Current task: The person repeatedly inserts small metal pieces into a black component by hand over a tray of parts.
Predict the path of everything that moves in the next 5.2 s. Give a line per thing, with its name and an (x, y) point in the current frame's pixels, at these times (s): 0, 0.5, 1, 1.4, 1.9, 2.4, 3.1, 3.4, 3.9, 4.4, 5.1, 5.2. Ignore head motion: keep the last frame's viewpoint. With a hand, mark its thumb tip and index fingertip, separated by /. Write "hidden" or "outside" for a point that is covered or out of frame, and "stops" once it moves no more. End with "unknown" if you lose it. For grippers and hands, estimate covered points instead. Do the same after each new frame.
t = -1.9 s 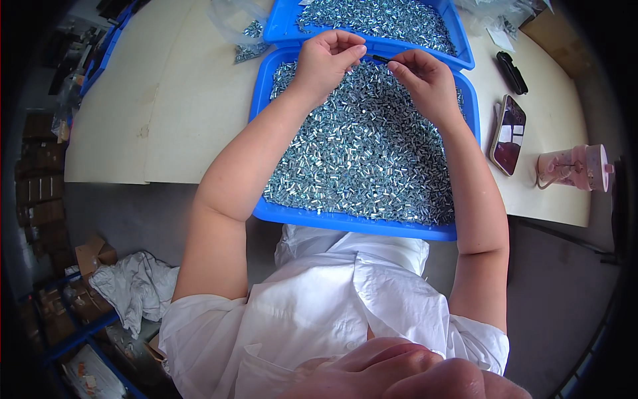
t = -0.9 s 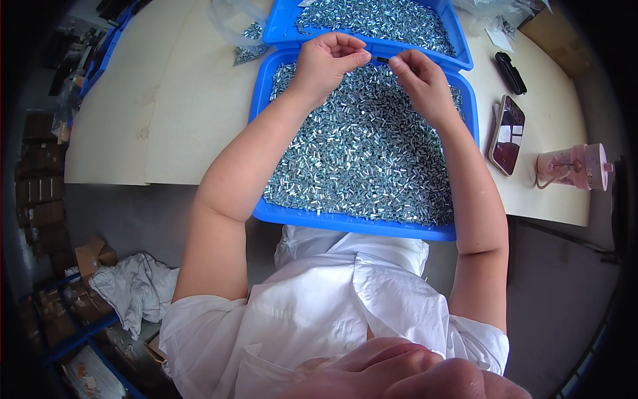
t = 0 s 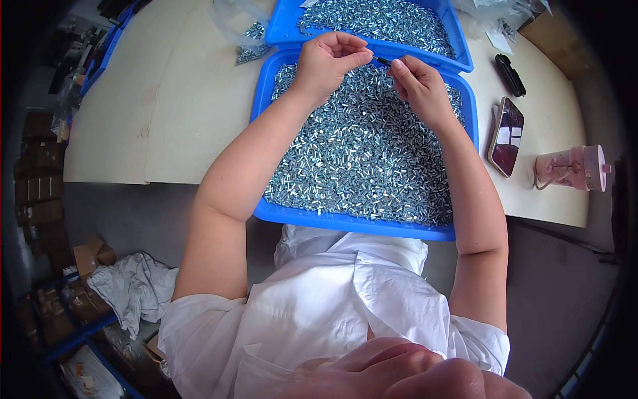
thin black rod-shaped component: (386, 63) (390, 68) (387, 66) (383, 66) (381, 69) (381, 75) (383, 79) (383, 81) (383, 84) (383, 73) (398, 75) (403, 62)
right hand: (389, 65)/(391, 74) (389, 63)/(389, 73) (386, 68)/(387, 73) (386, 69)/(385, 75) (384, 72)/(383, 77) (381, 82)/(386, 81) (380, 85)/(386, 83) (382, 88)/(387, 85) (379, 92)/(381, 86) (387, 78)/(390, 73) (392, 75)/(395, 68) (395, 66)/(401, 60)

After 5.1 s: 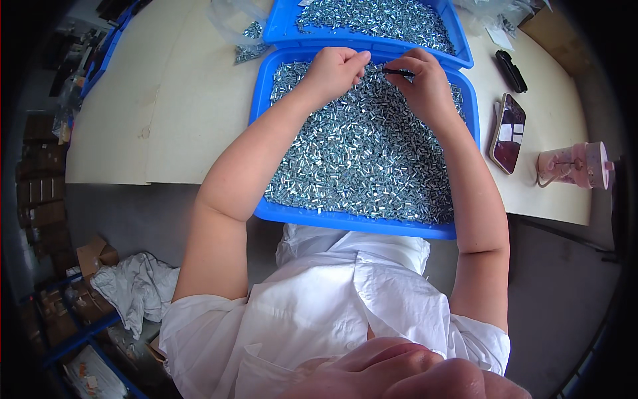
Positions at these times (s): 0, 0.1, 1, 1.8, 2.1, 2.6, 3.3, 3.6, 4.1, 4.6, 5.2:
thin black rod-shaped component: (398, 72) (403, 59) (392, 58) (433, 33) (433, 31) (443, 34) (435, 38) (447, 45) (413, 45) (405, 26) (397, 46)
left hand: (370, 61)/(365, 71) (369, 56)/(367, 64) (372, 62)/(372, 62) (374, 60)/(369, 55) (374, 26)/(367, 17) (430, 37)/(424, 38) outside/(351, 2) (269, 17)/(277, 9) (261, 21)/(256, 16) (364, 49)/(381, 48) (353, 51)/(367, 53)
right hand: (392, 73)/(394, 66) (395, 63)/(400, 57) (400, 57)/(401, 55) (439, 36)/(439, 35) (437, 36)/(440, 34) (445, 39)/(447, 35) (435, 41)/(438, 41) (439, 42)/(442, 42) (412, 47)/(417, 44) (418, 24)/(414, 23) (407, 43)/(405, 43)

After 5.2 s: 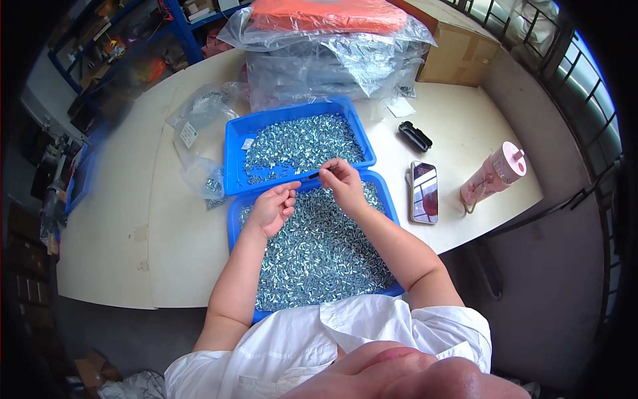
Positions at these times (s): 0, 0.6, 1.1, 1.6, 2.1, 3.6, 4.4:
thin black rod-shaped component: (316, 175) (307, 185) (305, 185) (306, 187) (305, 188) (299, 189) (304, 187)
right hand: (321, 170)/(321, 169) (308, 187)/(310, 184) (310, 186)/(310, 181) (309, 191)/(308, 185) stops

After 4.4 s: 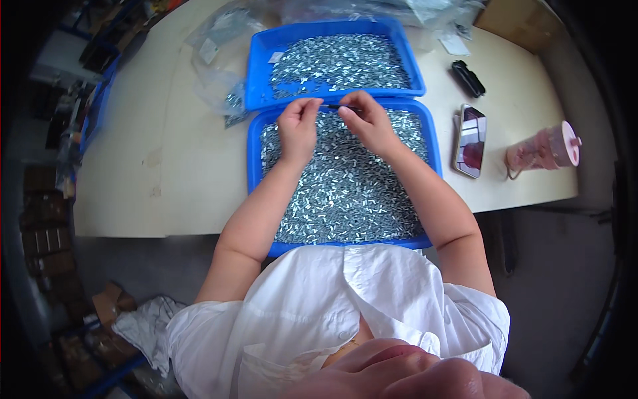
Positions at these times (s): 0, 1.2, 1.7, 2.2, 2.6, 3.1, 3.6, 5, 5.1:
thin black rod-shaped component: (338, 107) (360, 100) (345, 103) (341, 104) (343, 104) (346, 107) stops
left hand: (317, 102)/(321, 103) (324, 104)/(327, 112) (321, 100)/(329, 110) (324, 104)/(327, 105) (326, 103)/(328, 103) (332, 108)/(330, 108) (328, 105)/(328, 105) (333, 113)/(330, 108) (334, 113)/(330, 109)
right hand: (342, 107)/(343, 110) (350, 106)/(352, 100) (350, 104)/(349, 98) (347, 98)/(347, 112) (348, 100)/(348, 110) (350, 101)/(352, 110) (351, 94)/(349, 106) (350, 97)/(353, 118) (351, 97)/(354, 119)

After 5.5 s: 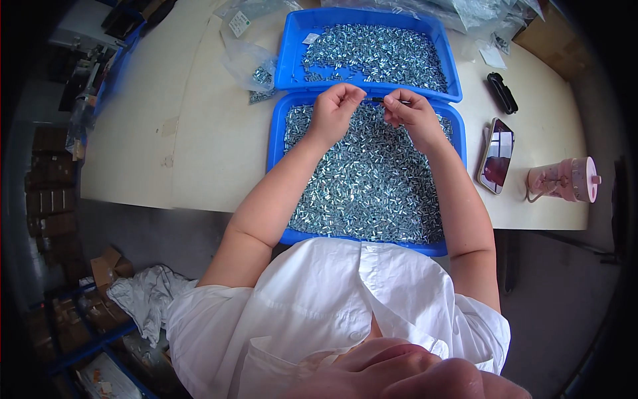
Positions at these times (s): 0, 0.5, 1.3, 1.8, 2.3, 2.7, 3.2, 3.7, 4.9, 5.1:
thin black rod-shaped component: (380, 100) (381, 101) (389, 100) (392, 93) (395, 89) (391, 97) (385, 100) (393, 103) stops
left hand: (365, 96)/(363, 101) (367, 101)/(362, 101) (360, 92)/(364, 112) (366, 98)/(367, 113) (362, 93)/(370, 112) (368, 95)/(370, 93) (371, 110)/(372, 100) (371, 111)/(373, 102) (361, 98)/(370, 98) (358, 98)/(368, 99)
right hand: (385, 97)/(385, 104) (387, 97)/(387, 104) (386, 103)/(385, 93) (390, 97)/(383, 84) (396, 90)/(389, 76) (388, 101)/(383, 88) (392, 104)/(386, 95) (388, 104)/(390, 101) stops

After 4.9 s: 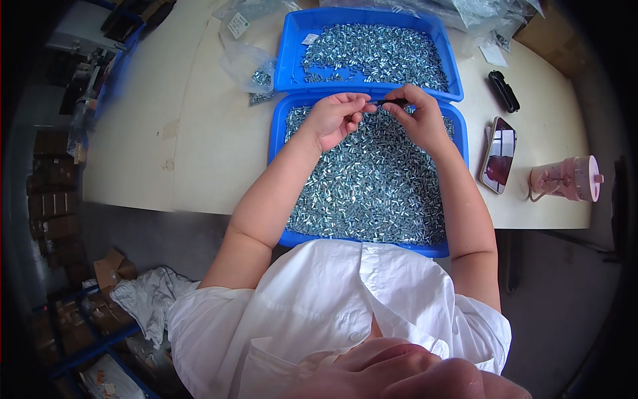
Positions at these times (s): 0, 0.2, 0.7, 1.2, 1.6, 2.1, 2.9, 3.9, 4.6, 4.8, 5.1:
left hand: (360, 98)/(370, 98) (358, 98)/(368, 99) (367, 107)/(370, 103) (367, 110)/(366, 105) (364, 109)/(363, 103) (366, 104)/(366, 96) stops
right hand: (386, 106)/(391, 97) (386, 107)/(389, 99) (387, 108)/(390, 101) (383, 110)/(386, 105) (380, 107)/(385, 107) (382, 108)/(387, 108) (387, 105)/(390, 98) (391, 97)/(391, 102) (388, 99)/(388, 107) (391, 92)/(390, 112) (386, 100)/(390, 101)

